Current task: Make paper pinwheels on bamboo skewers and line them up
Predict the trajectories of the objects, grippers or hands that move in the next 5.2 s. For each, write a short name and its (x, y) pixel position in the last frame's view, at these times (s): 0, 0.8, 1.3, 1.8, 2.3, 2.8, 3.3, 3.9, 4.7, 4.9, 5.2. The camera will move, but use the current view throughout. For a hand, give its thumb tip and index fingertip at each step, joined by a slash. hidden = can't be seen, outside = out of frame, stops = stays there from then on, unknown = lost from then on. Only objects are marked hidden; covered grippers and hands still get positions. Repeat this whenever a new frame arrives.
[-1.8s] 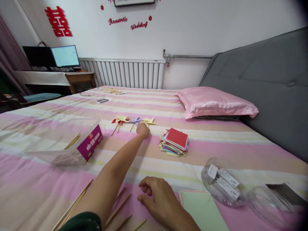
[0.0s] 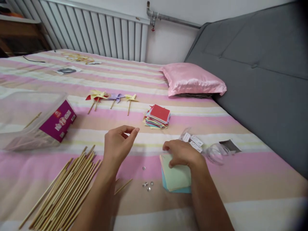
small stack of pastel paper squares: (176, 175) (165, 148) (163, 148) (165, 153) stops
light green paper square: (176, 173) (167, 147) (165, 148) (165, 147) (166, 147) (167, 138) (171, 117) (148, 130) (151, 141) (151, 136) (151, 137)
left hand: (138, 129)/(136, 133) (139, 131)/(137, 134) (139, 131)/(138, 135) (140, 132)/(138, 136) (140, 132)/(138, 136) (141, 132)/(139, 136) (145, 128)/(153, 139) (142, 129)/(146, 129) (148, 134)/(150, 137) stops
right hand: (173, 165)/(165, 151) (165, 138)/(160, 132) (169, 160)/(159, 142) (169, 159)/(161, 142) (169, 157)/(164, 145) (171, 135)/(170, 142) (177, 119)/(174, 122) (166, 137)/(153, 133) (157, 133)/(157, 130) (157, 130)/(157, 129) (157, 131)/(159, 125)

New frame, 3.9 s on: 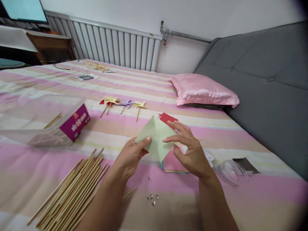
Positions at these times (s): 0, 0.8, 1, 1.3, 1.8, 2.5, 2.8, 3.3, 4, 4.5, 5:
light green paper square: (156, 137) (160, 149) (160, 144) (160, 145) (161, 152) (164, 142) (162, 142) (163, 156) (163, 153) (157, 150) (162, 154)
left hand: (153, 137)/(157, 137) (159, 143)/(160, 145) (160, 143)/(159, 145) (160, 145)/(160, 145) (163, 148)/(162, 152) (152, 134)/(158, 138) (156, 138)/(157, 142) (162, 144)/(163, 146) (165, 147)/(165, 149) (158, 142)/(158, 143) (164, 146)/(166, 149)
right hand: (177, 147)/(164, 141) (168, 141)/(167, 139) (168, 139)/(168, 137) (168, 140)/(170, 133) (169, 140)/(170, 135) (175, 135)/(176, 130) (173, 135)/(175, 131) (171, 139)/(173, 132) (169, 140)/(171, 135) (181, 148)/(175, 144) (175, 165)/(173, 166)

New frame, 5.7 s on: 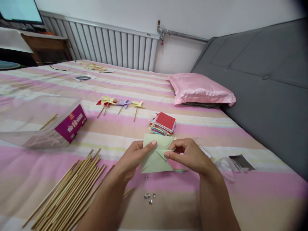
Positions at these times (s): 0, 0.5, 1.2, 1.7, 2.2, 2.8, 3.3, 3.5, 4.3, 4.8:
light green paper square: (157, 153) (158, 154) (159, 154) (154, 144) (158, 146) (157, 145) (157, 146) (157, 147) (147, 141) (148, 141)
left hand: (158, 142)/(163, 150) (163, 154)/(163, 147) (164, 154)/(162, 146) (159, 144)/(155, 136) (162, 146)/(160, 137) (162, 146)/(158, 138) (161, 146)/(158, 138) (161, 146)/(158, 139) (147, 138)/(145, 135) (150, 139)/(150, 136)
right hand: (165, 154)/(168, 158) (166, 156)/(169, 160) (165, 154)/(169, 157) (160, 143)/(165, 125) (163, 142)/(165, 128) (161, 143)/(162, 130) (167, 140)/(168, 130) (169, 138)/(170, 129) (161, 163)/(150, 156) (155, 156)/(150, 154)

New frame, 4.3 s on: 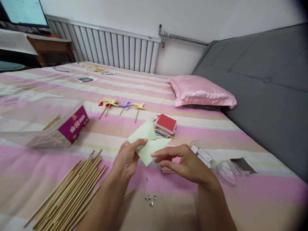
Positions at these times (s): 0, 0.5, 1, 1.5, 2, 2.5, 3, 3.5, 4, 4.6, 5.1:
light green paper square: (149, 142) (150, 142) (150, 138) (152, 137) (153, 137) (153, 137) (154, 138) (159, 150) (160, 157) (156, 150) (156, 151)
left hand: (149, 139)/(147, 136) (152, 140)/(151, 137) (153, 138)/(151, 135) (155, 140)/(153, 137) (157, 141)/(155, 136) (155, 140)/(153, 136) (158, 140)/(154, 133) (155, 141)/(155, 148) (163, 158)/(165, 153) (159, 148)/(158, 144) (159, 147)/(158, 145)
right hand: (163, 164)/(152, 157) (157, 157)/(152, 155) (155, 147)/(157, 150) (157, 143)/(160, 145) (158, 142)/(159, 146) (157, 143)/(164, 144) (159, 140)/(169, 127) (165, 147)/(166, 131) (161, 155)/(162, 134) (162, 150)/(162, 133) (166, 143)/(167, 132)

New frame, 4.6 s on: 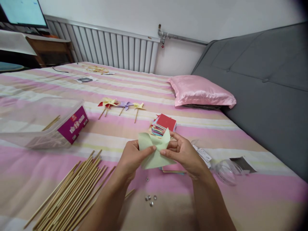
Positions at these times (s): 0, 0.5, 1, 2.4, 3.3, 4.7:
light green paper square: (156, 150) (156, 151) (151, 145) (148, 140) (152, 137) (157, 140)
left hand: (159, 148)/(158, 144) (159, 147)/(158, 145) (152, 142)/(150, 141) (149, 137)/(148, 139) (154, 139)/(152, 137) (159, 140)/(159, 137)
right hand: (161, 150)/(161, 133) (165, 143)/(166, 132) (174, 136)/(177, 126) (153, 148)/(153, 150) (156, 142)/(158, 145) (161, 139)/(167, 129)

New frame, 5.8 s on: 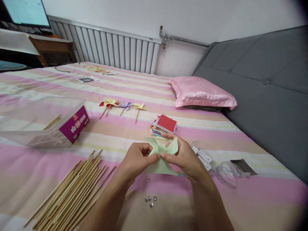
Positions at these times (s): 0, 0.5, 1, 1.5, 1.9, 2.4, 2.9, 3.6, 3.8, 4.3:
light green paper square: (160, 156) (155, 148) (156, 150) (146, 141) (147, 142) (149, 139) (151, 137) (153, 137) stops
left hand: (162, 156)/(161, 158) (156, 146)/(152, 150) (158, 148)/(154, 152) (146, 139)/(142, 143) (146, 139)/(145, 139) (149, 139)/(146, 143) (151, 140)/(149, 145) (154, 140)/(152, 144) (154, 140)/(153, 145) (156, 143)/(155, 144)
right hand: (161, 155)/(162, 136) (160, 150)/(164, 131) (164, 144)/(166, 131) (167, 148)/(166, 141) (152, 158)/(145, 151) (151, 152)/(150, 153) (156, 143)/(156, 146) (158, 141)/(160, 145) stops

